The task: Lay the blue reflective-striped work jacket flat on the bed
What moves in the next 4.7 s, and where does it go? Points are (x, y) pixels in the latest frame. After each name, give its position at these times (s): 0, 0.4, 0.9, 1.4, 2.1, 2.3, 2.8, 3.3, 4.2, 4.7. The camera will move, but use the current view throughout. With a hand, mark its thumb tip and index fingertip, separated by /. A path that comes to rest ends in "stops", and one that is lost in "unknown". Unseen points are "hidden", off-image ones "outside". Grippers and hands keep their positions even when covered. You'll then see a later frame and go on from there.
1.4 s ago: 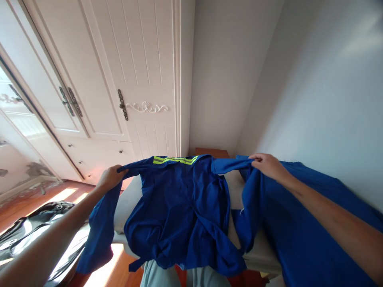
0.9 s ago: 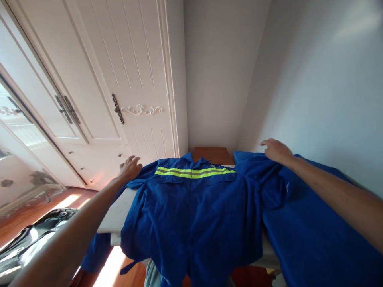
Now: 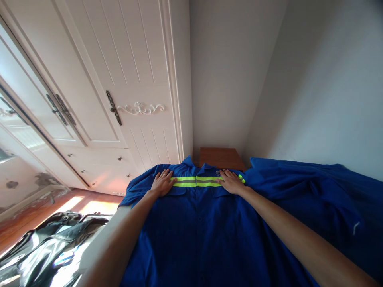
blue work jacket with reflective stripes: (196, 227) (200, 225) (202, 229) (200, 241) (196, 240) (196, 243) (198, 244) (198, 239) (198, 239) (200, 258)
left hand: (176, 179)/(173, 172) (188, 167)/(186, 156) (190, 185)/(191, 178) (183, 172)/(184, 171) (184, 176)/(179, 174) (185, 168)/(180, 162) (188, 162)/(191, 162) (174, 173)/(179, 168) (181, 177)/(179, 171) (180, 184)/(177, 180)
right hand: (216, 179)/(220, 171) (220, 180)/(222, 173) (224, 190)/(226, 181) (210, 167)/(208, 166) (213, 161)/(213, 161) (213, 161)/(212, 160) (211, 161)/(211, 159) (217, 177)/(215, 173) (203, 181)/(203, 173) (205, 202)/(204, 188)

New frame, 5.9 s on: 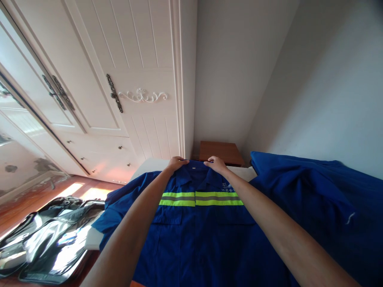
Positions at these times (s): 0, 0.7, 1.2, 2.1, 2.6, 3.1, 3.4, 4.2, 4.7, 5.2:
left hand: (187, 161)/(185, 163) (182, 162)/(182, 159) (173, 162)/(176, 159) (180, 158)/(181, 164) (183, 162)/(182, 166) (177, 165)/(176, 165) (173, 164)/(172, 167) (187, 171)/(184, 162) (190, 173)/(187, 164) (180, 168)/(176, 158)
right hand: (206, 163)/(208, 163) (210, 165)/(206, 160) (180, 167)/(183, 169) (179, 161)/(182, 163) (188, 161)/(185, 158) (186, 158)/(184, 159) (187, 159)/(184, 159) (211, 171)/(212, 168) (203, 171)/(205, 162) (217, 161)/(222, 158)

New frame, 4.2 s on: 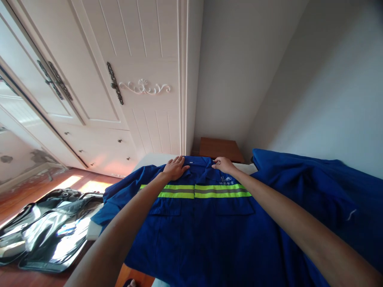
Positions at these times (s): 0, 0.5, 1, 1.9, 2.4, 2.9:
left hand: (189, 166)/(186, 157) (192, 167)/(189, 159) (182, 162)/(178, 153) (145, 168)/(143, 170) (138, 166)/(134, 170) (161, 165)/(161, 160)
right hand: (212, 166)/(214, 164) (205, 166)/(207, 158) (219, 157)/(224, 154) (212, 171)/(207, 163) (174, 170)/(174, 163) (176, 167)/(176, 159)

